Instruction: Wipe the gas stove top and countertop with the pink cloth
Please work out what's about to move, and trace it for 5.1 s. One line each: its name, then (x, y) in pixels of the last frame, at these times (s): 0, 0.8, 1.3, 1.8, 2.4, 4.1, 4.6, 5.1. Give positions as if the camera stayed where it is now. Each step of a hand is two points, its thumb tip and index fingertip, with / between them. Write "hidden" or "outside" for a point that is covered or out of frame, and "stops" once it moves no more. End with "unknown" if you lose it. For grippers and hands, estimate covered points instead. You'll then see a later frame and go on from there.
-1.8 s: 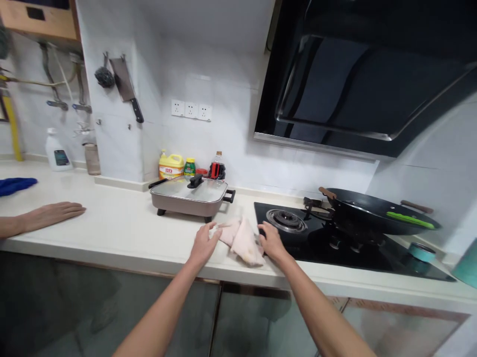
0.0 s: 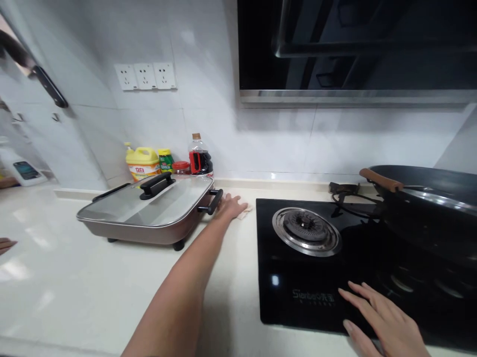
pink cloth: (240, 210) (215, 298) (222, 236) (238, 223) (237, 299) (133, 334) (142, 340) outside
left hand: (249, 204)/(240, 198) (238, 326)/(236, 279) (236, 228)/(223, 213) (249, 216)/(237, 207) (262, 313)/(256, 281) outside/(142, 326) outside/(147, 334) outside
right hand: (349, 330)/(337, 295) (343, 317)/(336, 291) (340, 318)/(333, 290) (342, 313)/(333, 291) (345, 311)/(338, 288) outside/(417, 345) unknown

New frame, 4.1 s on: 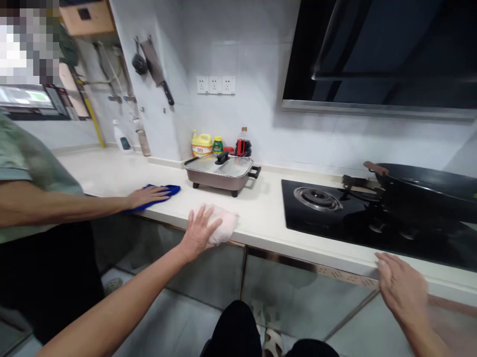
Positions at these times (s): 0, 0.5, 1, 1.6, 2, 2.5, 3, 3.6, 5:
pink cloth: (217, 224) (222, 227) (264, 237) (209, 212) (276, 232) (293, 236) (242, 229) (225, 225) (295, 238)
left hand: (215, 241)/(221, 222) (218, 244)/(225, 223) (261, 255)/(267, 236) (218, 205)/(210, 196) (290, 231)/(279, 214) (306, 259)/(305, 235) (238, 244)/(241, 226) (222, 238)/(225, 220) (260, 216)/(256, 211)

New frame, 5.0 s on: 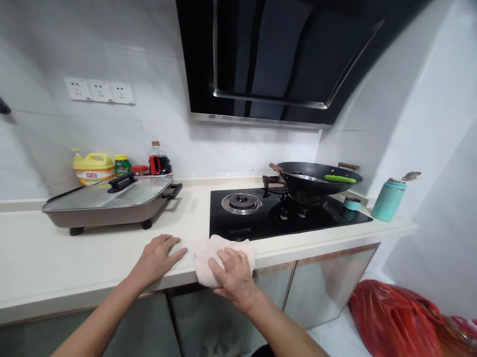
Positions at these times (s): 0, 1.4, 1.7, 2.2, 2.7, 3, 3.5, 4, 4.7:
pink cloth: (221, 260) (278, 240) (267, 218) (263, 221) (227, 222) (220, 229) (290, 243) (300, 229) (264, 240)
left hand: (181, 248)/(179, 243) (181, 249)/(179, 246) (181, 250)/(179, 248) (180, 251)/(181, 251) (179, 251)/(180, 252) (176, 249)/(178, 250) stops
right hand: (209, 286)/(207, 261) (270, 233)/(269, 230) (258, 209)/(263, 207) (247, 215)/(253, 213) (214, 219)/(217, 213) (210, 226)/(211, 223) (280, 231)/(280, 226) (293, 214)/(294, 214) (251, 229)/(252, 228)

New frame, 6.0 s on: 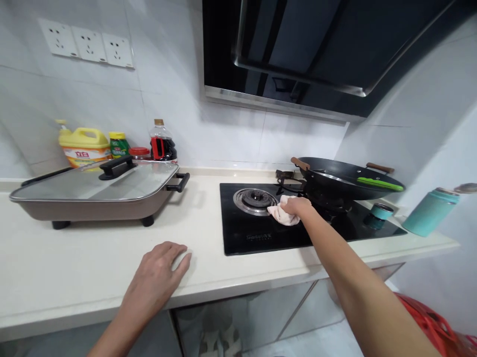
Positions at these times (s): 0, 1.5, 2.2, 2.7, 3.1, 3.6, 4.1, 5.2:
pink cloth: hidden (350, 241) (299, 264) (369, 237) (363, 226) (345, 234) (314, 266) (343, 263)

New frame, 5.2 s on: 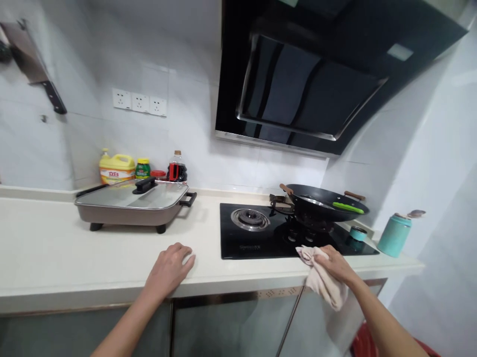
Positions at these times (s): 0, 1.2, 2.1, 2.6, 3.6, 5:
pink cloth: (323, 276) (228, 256) (304, 273) (319, 270) (250, 252) (221, 259)
right hand: (318, 255)/(314, 256) (215, 248)/(217, 242) (304, 252)/(303, 256) (315, 252)/(318, 255) (253, 231)/(247, 229) (216, 257)/(219, 248)

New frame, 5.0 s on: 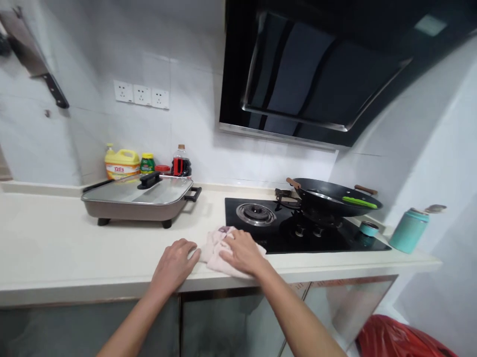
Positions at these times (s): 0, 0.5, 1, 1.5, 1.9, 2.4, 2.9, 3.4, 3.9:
pink cloth: (227, 253) (301, 258) (311, 248) (318, 251) (306, 259) (310, 260) (364, 257) (328, 263) (245, 283)
right hand: (223, 251)/(225, 242) (300, 253)/(300, 252) (313, 237)/(309, 231) (311, 228)/(311, 232) (294, 242)/(298, 236) (303, 246)/(306, 245) (359, 238)/(365, 244) (329, 251)/(334, 251) (241, 290)/(239, 274)

